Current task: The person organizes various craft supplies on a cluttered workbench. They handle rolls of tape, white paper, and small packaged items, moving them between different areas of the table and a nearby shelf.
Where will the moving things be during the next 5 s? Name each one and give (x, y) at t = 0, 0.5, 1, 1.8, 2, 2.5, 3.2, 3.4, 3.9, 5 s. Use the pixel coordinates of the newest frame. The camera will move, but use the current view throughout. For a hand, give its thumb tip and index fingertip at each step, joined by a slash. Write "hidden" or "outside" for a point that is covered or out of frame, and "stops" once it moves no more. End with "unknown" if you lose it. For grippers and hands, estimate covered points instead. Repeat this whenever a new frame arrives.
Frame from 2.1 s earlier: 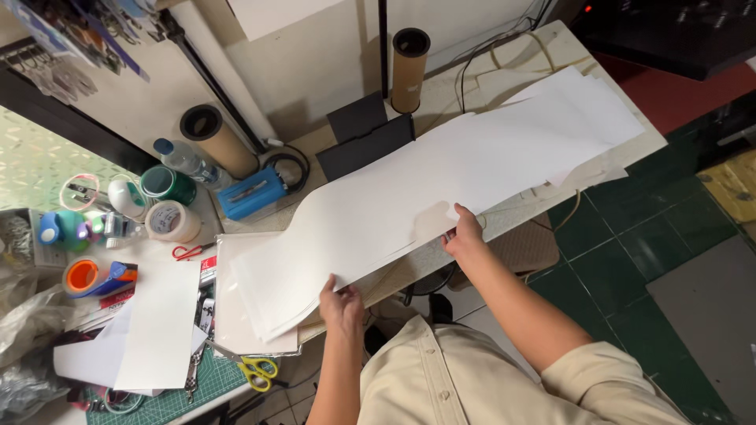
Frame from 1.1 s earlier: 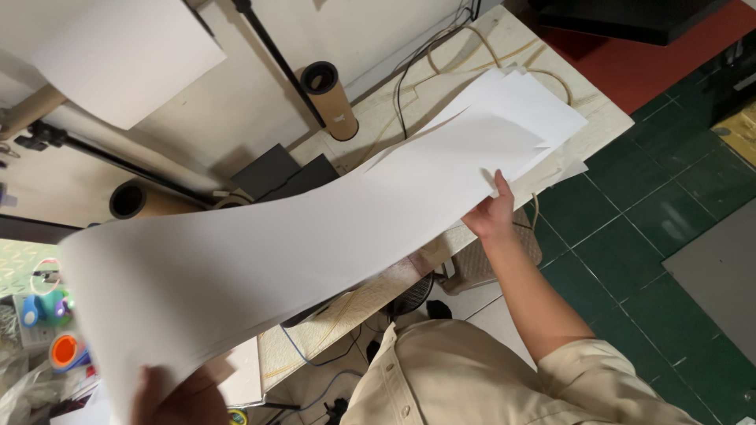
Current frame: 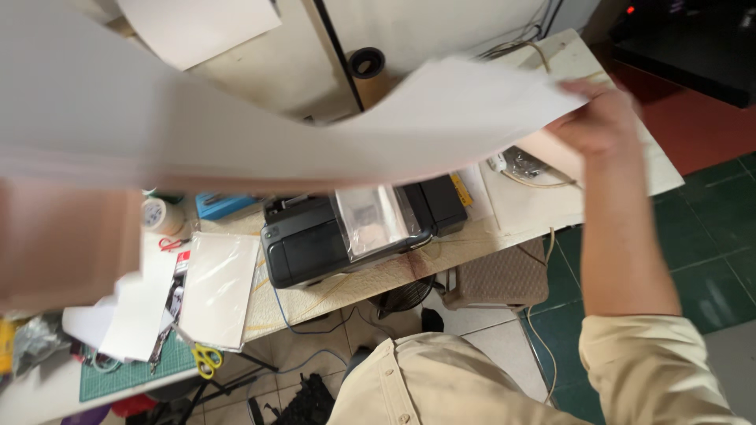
stack of long white paper strips: (272, 148) (364, 123) (493, 372) outside outside outside outside outside outside outside
right hand: (573, 82)/(556, 79) outside outside outside outside outside outside outside outside outside

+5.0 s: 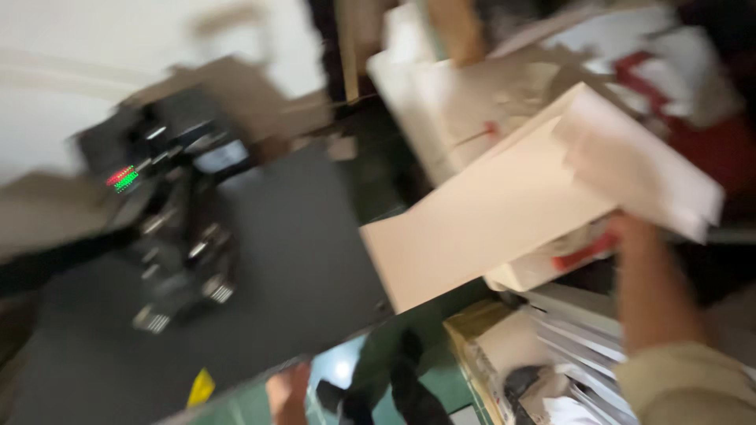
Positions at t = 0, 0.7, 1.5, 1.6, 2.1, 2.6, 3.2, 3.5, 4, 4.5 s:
stack of long white paper strips: (461, 230) (454, 225) (464, 226) (461, 230) (456, 241) (147, 424) (147, 424) (147, 424) hidden hidden
left hand: (309, 342)/(289, 328) (251, 336)/(251, 319) (285, 402)/(251, 401) (280, 415)/(245, 414) outside outside outside outside outside outside
right hand: (622, 176)/(623, 168) (617, 191)/(623, 181) (566, 221)/(611, 200) (557, 222)/(599, 202) (531, 255)/(533, 259) (342, 397)/(350, 381) outside outside outside outside

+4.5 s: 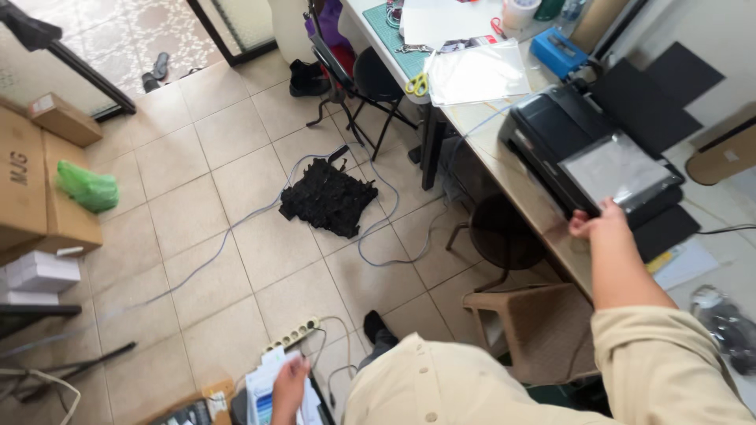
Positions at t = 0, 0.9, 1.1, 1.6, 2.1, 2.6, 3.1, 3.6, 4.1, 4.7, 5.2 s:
small pack of clear plastic bags: (614, 174) (492, 147) (508, 144) (494, 111) (497, 110) (574, 153) (579, 170) (561, 114) stops
paper pack in clear plastic sleeve: (477, 73) (477, 73) (477, 73) (477, 73) (477, 73) (477, 73) (477, 73) (492, 101) (473, 101) (467, 86) (460, 115)
narrow white paper sheet: (455, 17) (455, 17) (455, 17) (455, 17) (450, 24) (452, 7) (494, 59) (505, 54) (456, 66) (430, 44) (377, 16)
left hand: (315, 344)/(310, 337) (425, 139)/(423, 142) (437, 116)/(425, 117) (439, 123)/(439, 126) (416, 53)/(411, 50) (411, 64)/(412, 65) (458, 90)/(453, 90) (464, 90)/(463, 88) (413, 114)/(412, 114) (402, 69)/(405, 58) (337, 50)/(337, 52)
right hand: (611, 186)/(579, 202) (498, 188)/(498, 186) (512, 188)/(513, 184) (485, 158)/(492, 159) (492, 148)/(500, 153) (561, 206)/(572, 207) (564, 217)/(586, 236) (474, 146)/(478, 160) (466, 132)/(489, 135) (458, 99)/(456, 97) (473, 87)/(483, 70)

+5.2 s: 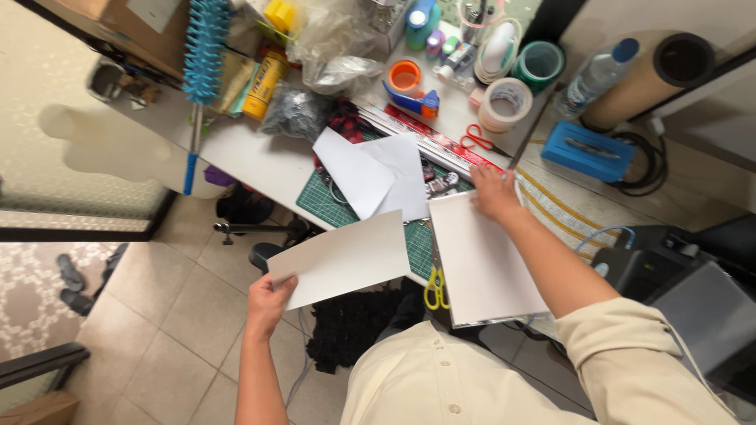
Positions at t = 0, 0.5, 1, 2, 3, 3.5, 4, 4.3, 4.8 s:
paper pack in clear plastic sleeve: (487, 257) (495, 270) (557, 228) (574, 227) (469, 219) (472, 218) (485, 221) (466, 233) (482, 237)
narrow white paper sheet: (340, 260) (367, 178) (459, 156) (449, 141) (340, 248) (352, 250) (366, 262) (420, 230) hidden
left hand: (295, 277)/(295, 271) (314, 207)/(313, 201) (375, 190)/(375, 179) (361, 190)/(357, 177) (315, 290)/(313, 285) (317, 277)/(317, 272) (335, 281)/(334, 274) (401, 246)/(401, 237) (447, 258)/(439, 245)
right hand: (474, 200)/(472, 171) (501, 199)/(504, 192) (581, 211)/(601, 182) (635, 172)/(619, 169) (422, 258)/(440, 244) (433, 249)/(437, 251) (440, 257)/(441, 257) (422, 271)/(427, 263) (521, 394)/(525, 386)

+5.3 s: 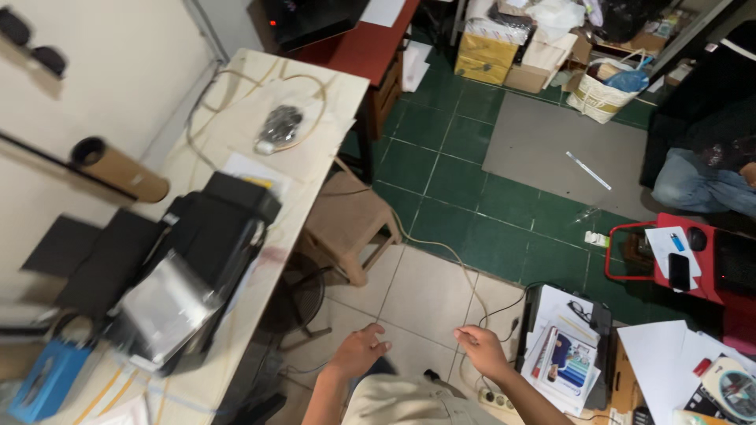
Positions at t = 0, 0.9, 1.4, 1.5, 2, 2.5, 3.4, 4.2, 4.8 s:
stack of long white paper strips: (385, 14) (385, 14) (385, 14) (385, 14) (385, 14) (385, 14) (403, 9) outside outside
left hand: (385, 344)/(378, 332) (451, 81)/(444, 80) (447, 31)/(433, 31) (444, 28)/(430, 30) (441, 20)/(424, 32) (401, 41)/(395, 57) (421, 48)/(418, 59) (455, 8)/(450, 17) outside
right hand: (455, 332)/(454, 331) (531, 120)/(528, 126) (489, 17)/(488, 17) (476, 7)/(475, 8) (441, 16)/(442, 23) (406, 47)/(409, 58) (421, 32)/(418, 40) outside outside

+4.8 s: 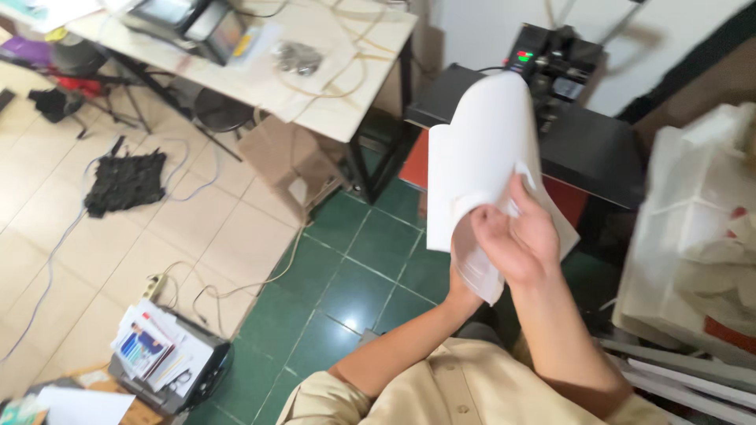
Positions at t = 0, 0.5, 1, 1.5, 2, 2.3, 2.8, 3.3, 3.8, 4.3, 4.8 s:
stack of long white paper strips: (490, 171) (220, 88) outside outside outside outside outside outside outside outside outside
left hand: (494, 250)/(478, 224) (392, 201)/(379, 183) (115, 145)/(107, 148) outside outside outside outside outside outside outside outside
right hand: (523, 174)/(501, 161) (231, 93)/(228, 78) outside outside outside outside outside outside outside outside outside

